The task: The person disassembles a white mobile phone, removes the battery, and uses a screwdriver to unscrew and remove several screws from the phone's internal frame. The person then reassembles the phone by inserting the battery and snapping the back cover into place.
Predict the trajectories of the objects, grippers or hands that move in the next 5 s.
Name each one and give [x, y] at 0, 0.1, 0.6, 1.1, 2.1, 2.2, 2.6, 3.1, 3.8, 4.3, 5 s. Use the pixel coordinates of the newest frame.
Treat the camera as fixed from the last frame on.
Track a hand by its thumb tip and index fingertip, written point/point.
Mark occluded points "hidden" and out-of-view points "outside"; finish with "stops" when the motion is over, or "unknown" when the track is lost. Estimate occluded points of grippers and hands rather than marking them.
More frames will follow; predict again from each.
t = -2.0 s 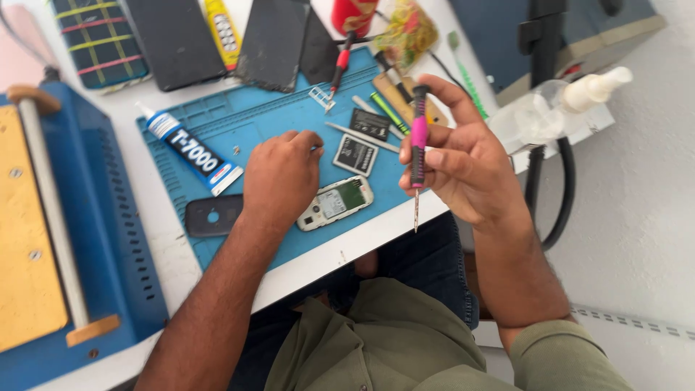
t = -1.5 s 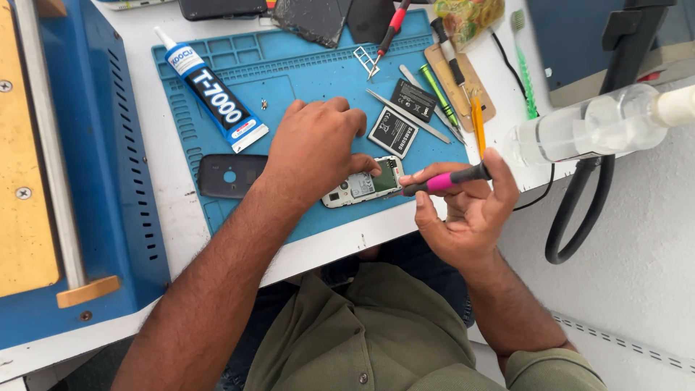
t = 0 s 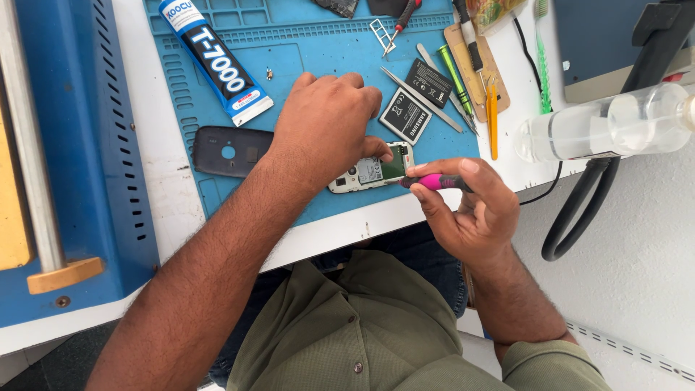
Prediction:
pink and black screwdriver: [431, 181] [431, 183] [427, 191] [427, 186] [460, 40] stops
stack of black phone screens: [337, 5] [337, 5] [337, 5] [337, 5] [337, 5] [337, 5] [337, 5] [337, 5] outside outside outside
left hand: [388, 166]/[362, 122] [389, 166]/[362, 122] [388, 165]/[362, 121] [387, 164]/[363, 120] [416, 149]/[393, 145] [417, 154]/[394, 147] [415, 160]/[396, 152] [396, 94]/[392, 90] outside outside outside
right hand: [417, 188]/[467, 161] [417, 189]/[463, 159] [404, 199]/[452, 176] [425, 197]/[457, 173] [506, 62]/[549, 20] [506, 100]/[539, 70] [459, 152]/[469, 134] [464, 170]/[466, 163] [460, 191]/[464, 177] [456, 194]/[460, 179] [455, 191]/[456, 177]

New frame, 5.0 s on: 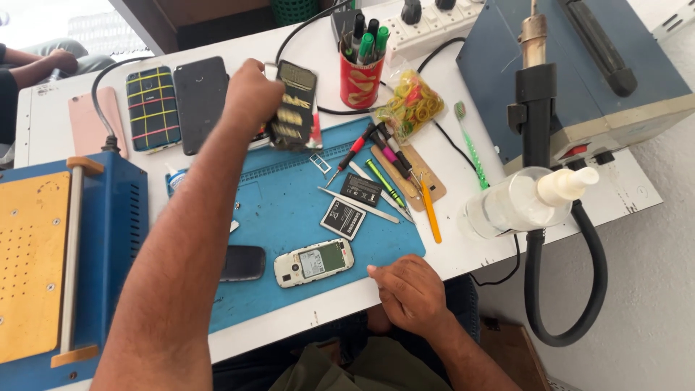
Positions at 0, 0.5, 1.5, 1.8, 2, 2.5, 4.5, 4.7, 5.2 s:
green and cream screwdriver: hidden hidden hidden hidden hidden hidden hidden [370, 382] [395, 270]
red can of markers: [362, 75] [362, 75] [325, 244] [318, 249] [320, 247] [318, 246] [341, 63] [349, 72] [314, 114]
left hand: [282, 78]/[265, 56] [396, 70]/[360, 22] [334, 276]/[303, 189] [330, 278]/[297, 195] [330, 274]/[301, 192] [336, 267]/[302, 188] [375, 41]/[334, 9] [383, 58]/[337, 16] [306, 274]/[294, 236]
right hand: [383, 278]/[371, 267] [384, 279]/[373, 268] [372, 271]/[367, 265] [373, 271]/[367, 264] [372, 271]/[365, 263] [376, 271]/[369, 263] outside/[370, 378] outside/[369, 386] [387, 281]/[433, 240]

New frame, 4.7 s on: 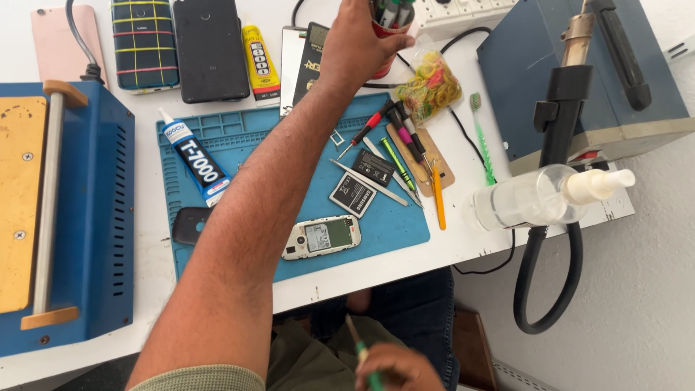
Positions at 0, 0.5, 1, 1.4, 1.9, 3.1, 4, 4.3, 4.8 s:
green and cream screwdriver: [365, 358] [413, 250] [378, 245] [373, 248] [338, 253] [345, 248] [352, 255] [345, 256] [346, 250]
red can of markers: [388, 38] [355, 77] hidden hidden hidden hidden hidden hidden hidden
left hand: [425, 31]/outside [319, 247]/[312, 206] [315, 262]/[307, 230] [316, 261]/[308, 230] [316, 261]/[308, 230] [315, 262]/[307, 232] stops
right hand: [382, 380]/[364, 362] [403, 262]/[456, 225] [368, 250]/[402, 236] [364, 252]/[393, 242] [329, 262]/[337, 243] [342, 261]/[348, 231] [346, 263]/[355, 237] [341, 266]/[344, 236] [350, 259]/[351, 229]

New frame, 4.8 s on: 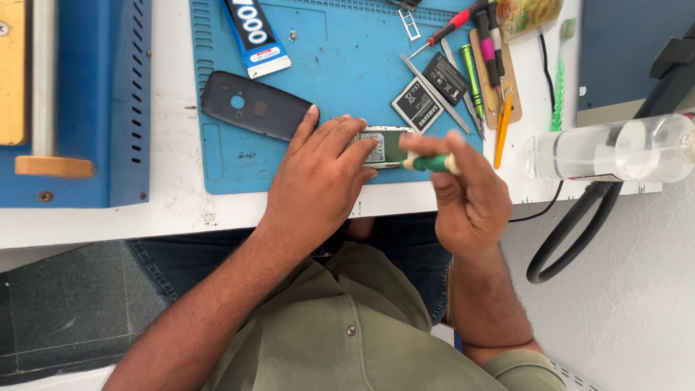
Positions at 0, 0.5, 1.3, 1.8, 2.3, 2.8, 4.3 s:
green and cream screwdriver: [426, 163] [430, 161] [500, 146] [450, 117] [443, 97] stops
white phone with open back: [374, 147] [373, 147] [384, 145] [376, 148] [393, 137] [403, 129] [406, 124]
left hand: [372, 174]/[371, 142] [371, 175]/[371, 150] [392, 167]/[384, 166] [370, 119]/[360, 102] [384, 171]/[384, 114] [395, 160]/[403, 128] [387, 146]/[400, 112]
right hand: [427, 175]/[450, 137] [428, 172]/[452, 127] [461, 153]/[540, 117] [419, 149]/[418, 109] [416, 156]/[422, 109] [428, 153]/[442, 126] [444, 162]/[448, 129]

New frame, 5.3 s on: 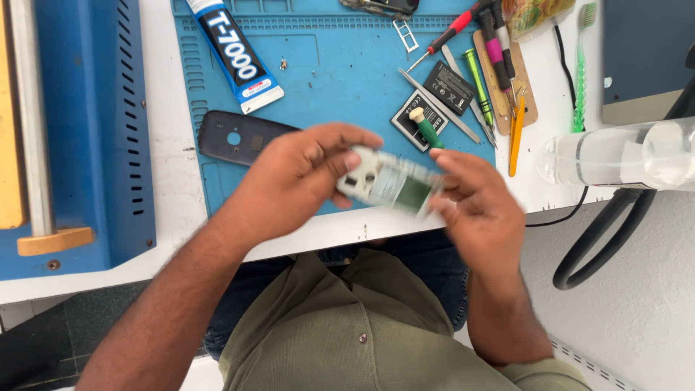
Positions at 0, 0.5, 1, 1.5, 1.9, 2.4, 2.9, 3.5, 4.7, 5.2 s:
green and cream screwdriver: [432, 139] [432, 139] [432, 139] [432, 139] [447, 136] [519, 180] [507, 183] [498, 179] [456, 178] [435, 179]
white phone with open back: [389, 181] [391, 179] [458, 166] [371, 142] [367, 146] stops
left hand: [360, 157]/[381, 144] [306, 85]/[299, 73] [343, 132]/[347, 132] [352, 93]/[351, 95] [399, 127]/[394, 137] [406, 145]/[409, 159] [404, 144]/[408, 158] [408, 146]/[405, 158] [368, 123]/[353, 98] [368, 126]/[353, 95]
right hand: [426, 205]/[438, 164] [395, 219]/[401, 191] [454, 205]/[469, 181] [369, 197]/[375, 163] [451, 154]/[471, 124] [484, 170]/[610, 149] [474, 173]/[623, 191] [470, 172]/[606, 177] [446, 174]/[528, 152] [435, 171]/[503, 150]

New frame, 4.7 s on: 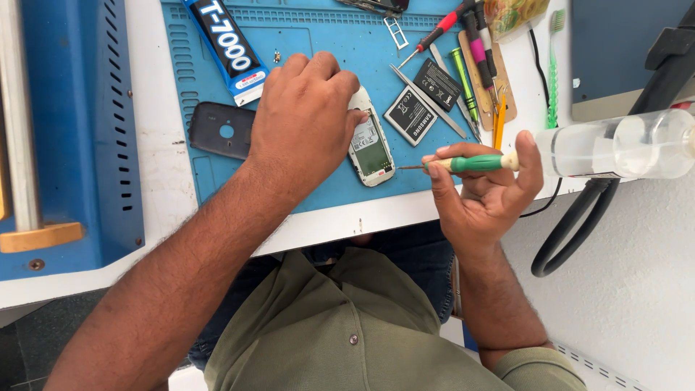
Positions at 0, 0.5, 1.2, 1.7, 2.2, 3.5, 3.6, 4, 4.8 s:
green and cream screwdriver: [463, 164] [451, 164] [441, 158] [441, 158] [436, 157] [466, 173] [467, 176] [475, 170] [462, 180]
left hand: [362, 118]/[348, 93] [362, 121]/[348, 90] [361, 121]/[348, 93] [362, 121]/[349, 92] [362, 119]/[350, 91] [276, 57]/[283, 52] [262, 48]/[273, 40] outside [262, 80]/[275, 73]
right hand: [439, 166]/[519, 143] [428, 164]/[497, 140] [438, 163]/[474, 112] [434, 163]/[465, 120] [426, 164]/[456, 120] [437, 177]/[523, 145] [444, 178]/[533, 149] [458, 170]/[545, 153] [443, 179]/[519, 156]

